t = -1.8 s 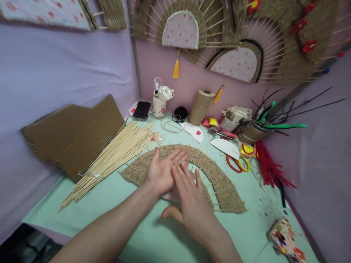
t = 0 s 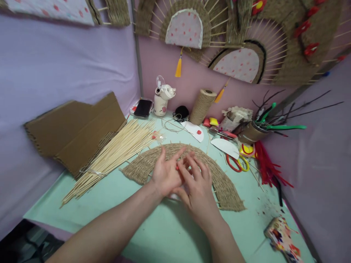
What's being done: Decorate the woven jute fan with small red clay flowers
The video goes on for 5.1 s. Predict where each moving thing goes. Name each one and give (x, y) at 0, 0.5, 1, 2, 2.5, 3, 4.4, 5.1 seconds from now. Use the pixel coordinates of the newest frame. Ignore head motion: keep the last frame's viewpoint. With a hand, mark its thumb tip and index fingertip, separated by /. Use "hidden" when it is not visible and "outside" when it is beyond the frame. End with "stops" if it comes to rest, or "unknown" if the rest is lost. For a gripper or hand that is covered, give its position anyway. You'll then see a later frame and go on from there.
small red clay petal: (177, 167) (176, 170) (175, 173) (183, 176) (184, 173) (231, 163) hidden hidden
left hand: (166, 146)/(187, 147) (173, 150)/(195, 153) (167, 147)/(190, 150) (168, 147)/(189, 148) (168, 145)/(190, 147) (176, 149)/(191, 151) stops
right hand: (170, 188)/(176, 164) (170, 189)/(175, 164) (180, 180)/(175, 168) (182, 177)/(180, 169) (187, 173)/(184, 170) (233, 166)/(231, 164) (218, 165)/(215, 165) (218, 165)/(215, 165)

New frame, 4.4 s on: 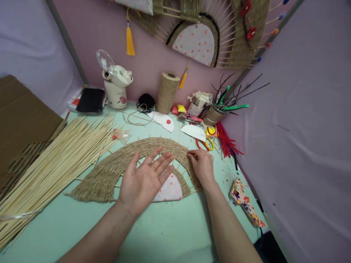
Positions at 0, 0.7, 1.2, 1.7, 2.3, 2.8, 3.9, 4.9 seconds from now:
left hand: (144, 151)/(159, 147) (144, 151)/(160, 146) (144, 151)/(160, 147) (144, 151)/(160, 147) (144, 151)/(159, 147) (145, 151)/(160, 147) (150, 157)/(159, 156) (153, 158)/(156, 157)
right hand: (190, 152)/(187, 153) (190, 153)/(188, 153) (191, 155)/(188, 153) (194, 157)/(189, 151) (193, 157)/(188, 153) (192, 158)/(187, 155) (189, 124)/(186, 121) (167, 123)/(168, 123)

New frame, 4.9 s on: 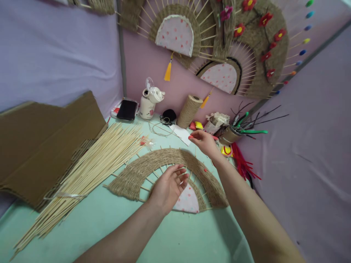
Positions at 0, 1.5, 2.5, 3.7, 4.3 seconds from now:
red clay lump: (191, 137) (197, 182) (185, 187) stops
left hand: (178, 166)/(181, 165) (199, 181)/(193, 181) (188, 167)/(192, 164) (162, 157)/(184, 157) (169, 161)/(190, 163)
right hand: (189, 137)/(190, 136) (204, 181)/(204, 184) (204, 187)/(201, 186) (163, 235)/(175, 184) (180, 229)/(187, 176)

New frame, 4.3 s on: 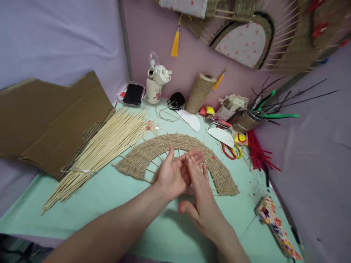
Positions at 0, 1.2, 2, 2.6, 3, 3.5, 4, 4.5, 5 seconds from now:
small red clay petal: hidden hidden hidden (183, 170) (182, 171) (180, 172) (179, 173) (199, 168) (216, 156)
left hand: (173, 145)/(196, 148) (172, 143)/(184, 145) (172, 141)/(192, 142) (173, 141)/(195, 142) (174, 143)/(195, 143) (173, 142)/(196, 144) (175, 144)/(196, 147) (177, 143)/(196, 146) (176, 143)/(193, 145)
right hand: (181, 209)/(191, 160) (198, 164)/(195, 160) (173, 199)/(177, 167) (176, 199)/(182, 163) (175, 199)/(180, 165) (178, 205)/(178, 167) (196, 178)/(192, 167) (202, 169)/(200, 167) (219, 155)/(217, 157)

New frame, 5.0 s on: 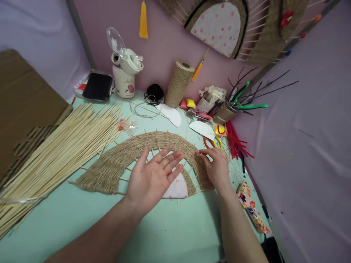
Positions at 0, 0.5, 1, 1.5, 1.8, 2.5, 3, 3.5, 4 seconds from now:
right hand: (200, 151)/(198, 153) (196, 150)/(193, 153) (195, 150)/(192, 153) (196, 151)/(195, 153) (196, 151)/(194, 154) (196, 152)/(195, 155) (195, 151)/(195, 153) (193, 157)/(193, 154) (197, 156)/(196, 150)

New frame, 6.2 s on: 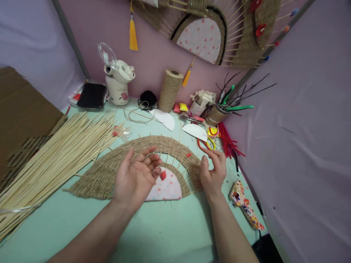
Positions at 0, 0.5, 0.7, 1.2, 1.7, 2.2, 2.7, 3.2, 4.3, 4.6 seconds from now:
red clay lump: (163, 175) (163, 175) (162, 176) (167, 166) (165, 167) (163, 167) (162, 178) hidden hidden hidden
left hand: (136, 149)/(153, 147) (136, 150)/(144, 154) (144, 152)/(148, 154) (170, 166)/(167, 162) (170, 168)/(166, 166) (165, 168)/(165, 166) (167, 178)/(167, 180) (140, 148)/(160, 148) (122, 143)/(153, 139) (128, 145)/(157, 143)
right hand: (206, 156)/(203, 149) (188, 177)/(187, 169) (163, 178)/(162, 176) (170, 169)/(167, 166) (172, 170)/(167, 170) (184, 166)/(183, 160) (178, 167)/(179, 168) (154, 183)/(143, 178) (137, 209)/(138, 172) (139, 204)/(140, 169)

